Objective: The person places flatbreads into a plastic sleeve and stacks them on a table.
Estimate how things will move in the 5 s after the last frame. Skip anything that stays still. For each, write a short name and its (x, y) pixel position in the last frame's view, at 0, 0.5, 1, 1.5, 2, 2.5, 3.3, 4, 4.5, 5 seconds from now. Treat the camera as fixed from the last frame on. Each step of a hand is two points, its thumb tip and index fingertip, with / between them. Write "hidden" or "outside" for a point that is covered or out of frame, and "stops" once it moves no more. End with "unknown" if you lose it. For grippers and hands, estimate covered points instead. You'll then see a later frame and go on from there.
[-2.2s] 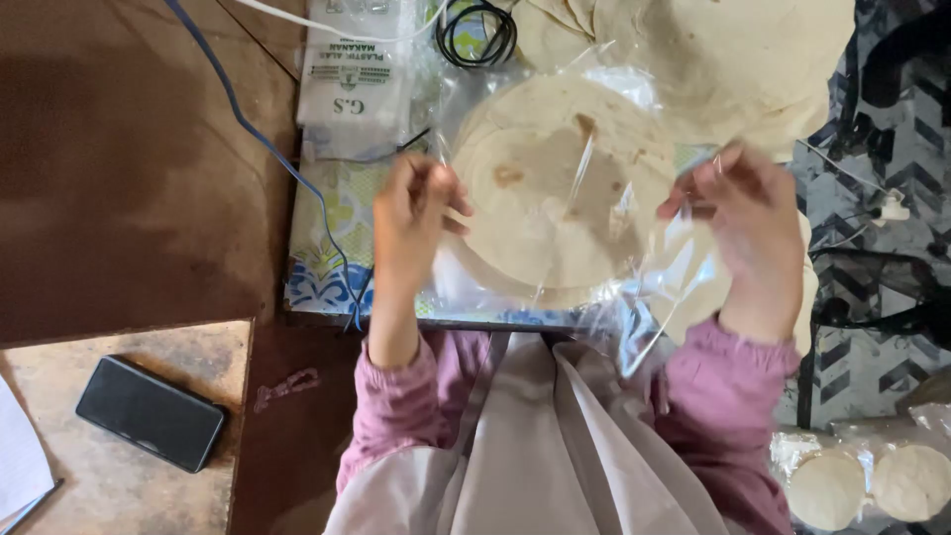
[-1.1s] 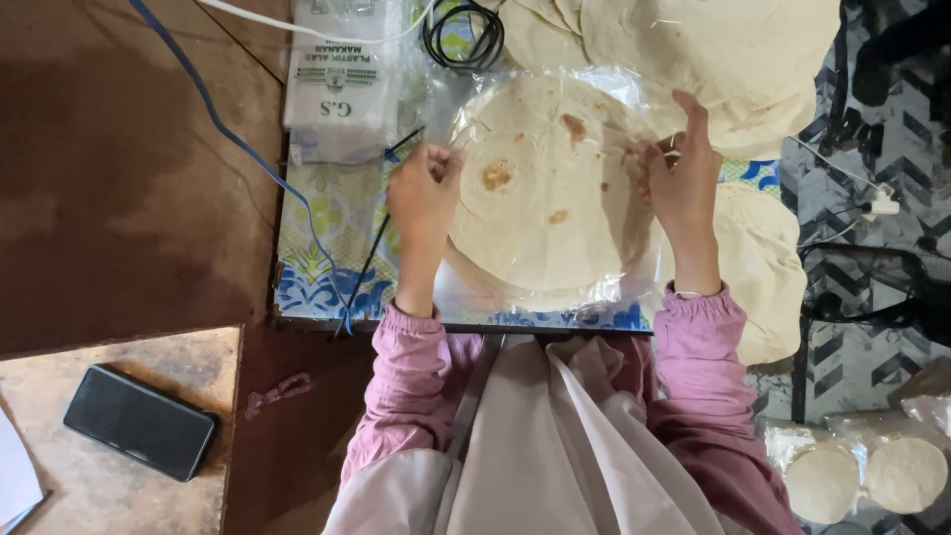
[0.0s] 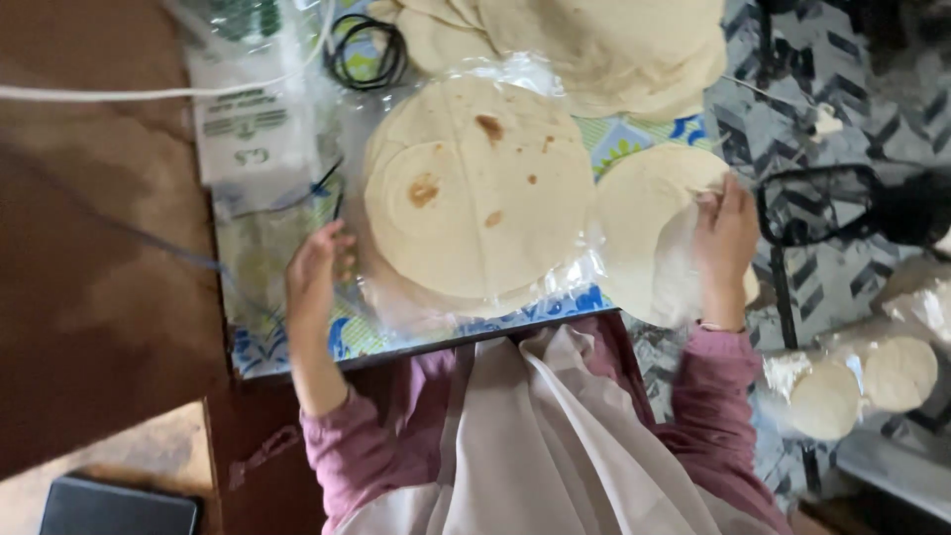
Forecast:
plain pale flatbread: (669, 233) (669, 233) (669, 233) (669, 233) (687, 257) (685, 263) (684, 269) (878, 317) (844, 363) (797, 427)
left hand: (324, 238)/(339, 226) (324, 270)/(325, 259) (430, 273)/(427, 251) (720, 189)/(722, 170) (685, 159)/(681, 154) (693, 169)/(682, 167) (679, 209)/(674, 163) (673, 178)/(681, 152) (748, 217)/(755, 164) outside/(803, 414)
right hand: (712, 199)/(725, 179) (722, 196)/(727, 168) (724, 187)/(723, 171) (706, 195)/(713, 183) (712, 209)/(728, 182) (710, 212)/(721, 197) (668, 266)/(660, 237) outside unknown

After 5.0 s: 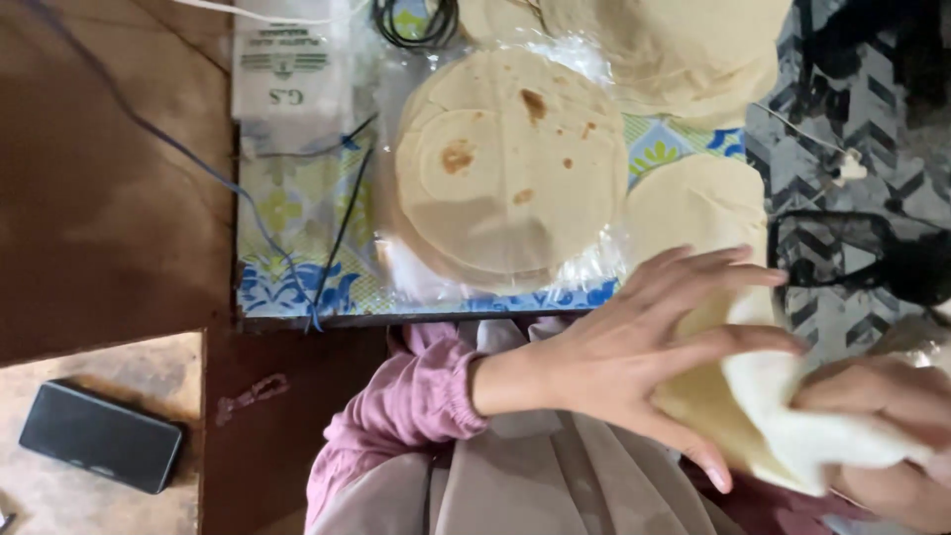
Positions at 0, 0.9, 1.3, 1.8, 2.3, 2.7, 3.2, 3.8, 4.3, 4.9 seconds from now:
plain pale flatbread: (773, 398) (622, 335) (641, 354) (648, 303) (607, 210) (512, 130) (501, 128) (496, 132) (503, 139) (512, 145)
left hand: (732, 492)/(787, 342) (476, 126)/(501, 132) (515, 146)/(523, 87) (539, 178)/(502, 72) (499, 237)/(528, 145) (434, 97)/(420, 69) (418, 116)/(398, 70) (424, 177)/(353, 105) (431, 186)/(387, 113) (518, 165)/(501, 98)
right hand: (820, 450)/(798, 412) (622, 341)/(609, 301) (679, 328)/(660, 289) (714, 293)/(692, 259) (645, 226)/(614, 189) (584, 110)/(587, 56) (583, 113)/(560, 58) (603, 153)/(593, 106) (601, 174)/(592, 110) (533, 132)/(527, 77)

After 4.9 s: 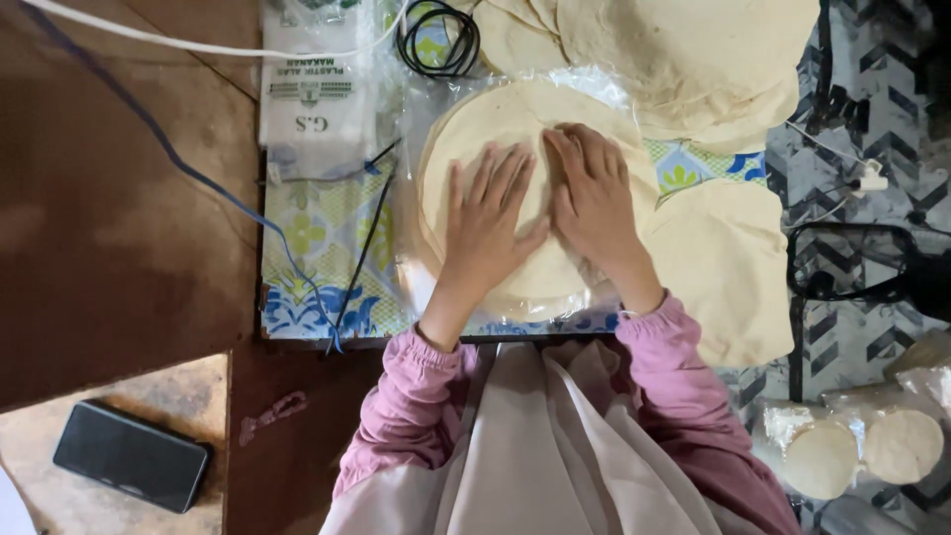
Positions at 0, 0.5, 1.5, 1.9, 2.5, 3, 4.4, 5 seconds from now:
clear plastic sheet: hidden hidden (326, 147) (400, 179) (476, 245) (503, 270) (171, 348) (529, 201)
left hand: (544, 220)/(529, 156) (568, 234)/(553, 160) (338, 192)/(334, 182) (393, 298)/(417, 277) (468, 295)/(461, 278) (468, 298)/(467, 306) (129, 480)/(228, 463) (409, 147)/(440, 146)
right hand: (560, 187)/(554, 136) (569, 149)/(594, 104) (687, 217)/(705, 183) (611, 263)/(608, 253) (554, 262)/(577, 239) (549, 290)/(562, 247) (341, 178)/(345, 130) (623, 168)/(623, 163)

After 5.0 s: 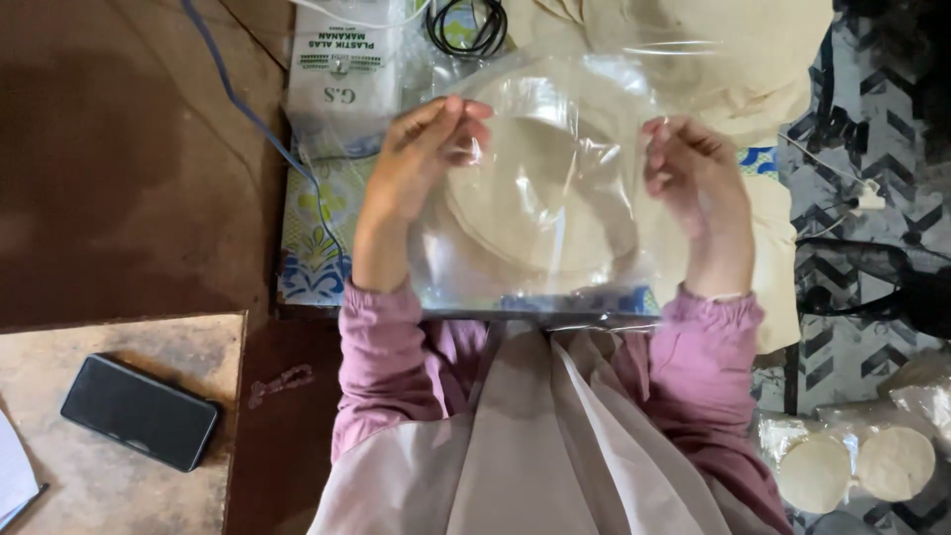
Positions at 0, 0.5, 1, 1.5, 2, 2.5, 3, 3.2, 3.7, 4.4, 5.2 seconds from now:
brown-spotted flatbread: (758, 260) (758, 260) (758, 260) (758, 260) (758, 260) (758, 260) (758, 260) (758, 260) (762, 278) (753, 278) (780, 280)
left hand: (447, 110)/(476, 114) (447, 119)/(431, 104) (445, 149)/(429, 125) (526, 180)/(528, 122) (503, 171)/(484, 124) (410, 179)/(399, 149) (477, 207)/(486, 204) (613, 246)/(617, 236) (734, 298)/(733, 258) (714, 242)/(710, 226) (753, 212)/(747, 213)
right hand: (652, 149)/(653, 144) (645, 111)/(670, 85) (648, 127)/(645, 117) (590, 158)/(599, 107) (658, 184)/(669, 146) (818, 253)/(807, 255) (743, 212)/(751, 233) (721, 211)/(738, 218) (716, 209)/(724, 214) (748, 235)/(761, 239) (887, 327)/(879, 313)

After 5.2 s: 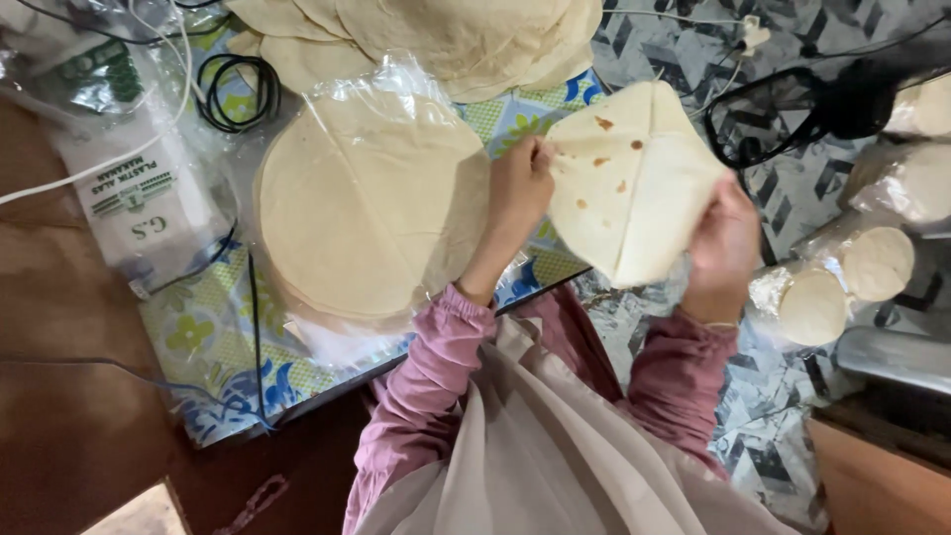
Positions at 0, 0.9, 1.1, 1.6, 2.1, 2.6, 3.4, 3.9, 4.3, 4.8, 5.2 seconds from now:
brown-spotted flatbread: (632, 181) (483, 390) (561, 463) (379, 267) (386, 234) (367, 219) (347, 229) (345, 226) (352, 227) stops
left hand: (549, 149)/(549, 150) (416, 382)/(435, 367) (486, 487)/(505, 462) (179, 249)/(217, 200) (268, 239)/(187, 180) (293, 230)/(208, 178) (330, 291)/(271, 256) (345, 349)/(346, 322) (354, 350)/(349, 338) (353, 302)/(312, 268) (319, 321)/(253, 294)
right hand: (731, 178)/(717, 169) (608, 180)/(586, 170) (581, 264)/(536, 259) (480, 220)/(408, 214) (464, 202)/(440, 161) (465, 208)/(427, 146) (444, 218)/(415, 172) (350, 287)/(316, 230) (356, 292)/(322, 232) (346, 254)/(336, 176) (347, 261)/(327, 171)

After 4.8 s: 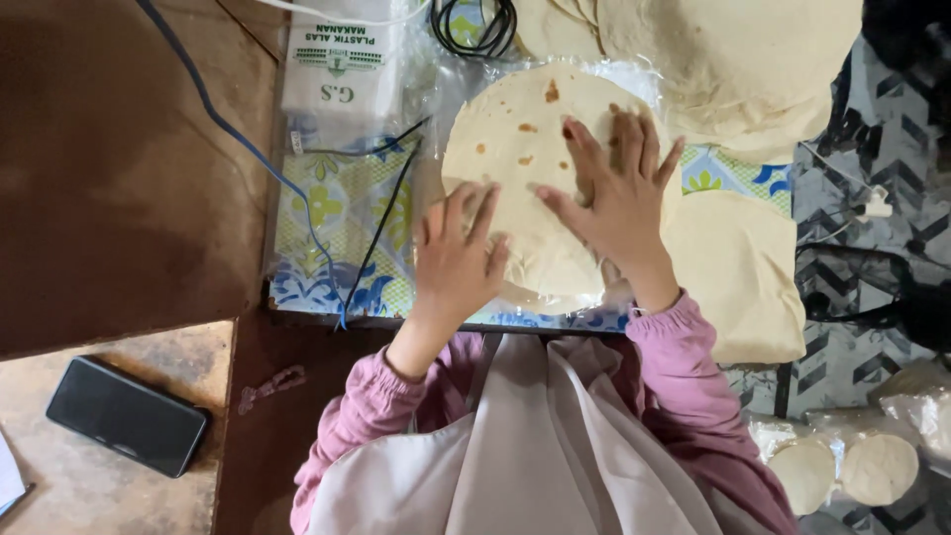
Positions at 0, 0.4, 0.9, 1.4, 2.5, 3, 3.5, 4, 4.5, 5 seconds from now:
clear plastic sheet: (336, 178) (336, 178) (336, 178) (337, 176) (532, 166) (545, 187) (541, 181) (551, 173) stops
left hand: (506, 240)/(494, 189) (442, 235)/(407, 176) (370, 195)/(354, 181) (354, 192)/(325, 180) (390, 142)/(426, 142) (449, 164)/(445, 175) (430, 165)/(414, 175) (569, 237)/(520, 130) (516, 247)/(477, 141) (478, 256)/(454, 199)
right hand: (538, 196)/(570, 123) (533, 202)/(570, 114) (541, 191)/(564, 118) (553, 184)/(568, 124) (673, 154)/(656, 163) (656, 163)/(691, 136) (673, 168)/(684, 157) (583, 208)/(630, 134) (654, 204)/(692, 150) (799, 267)/(782, 267)

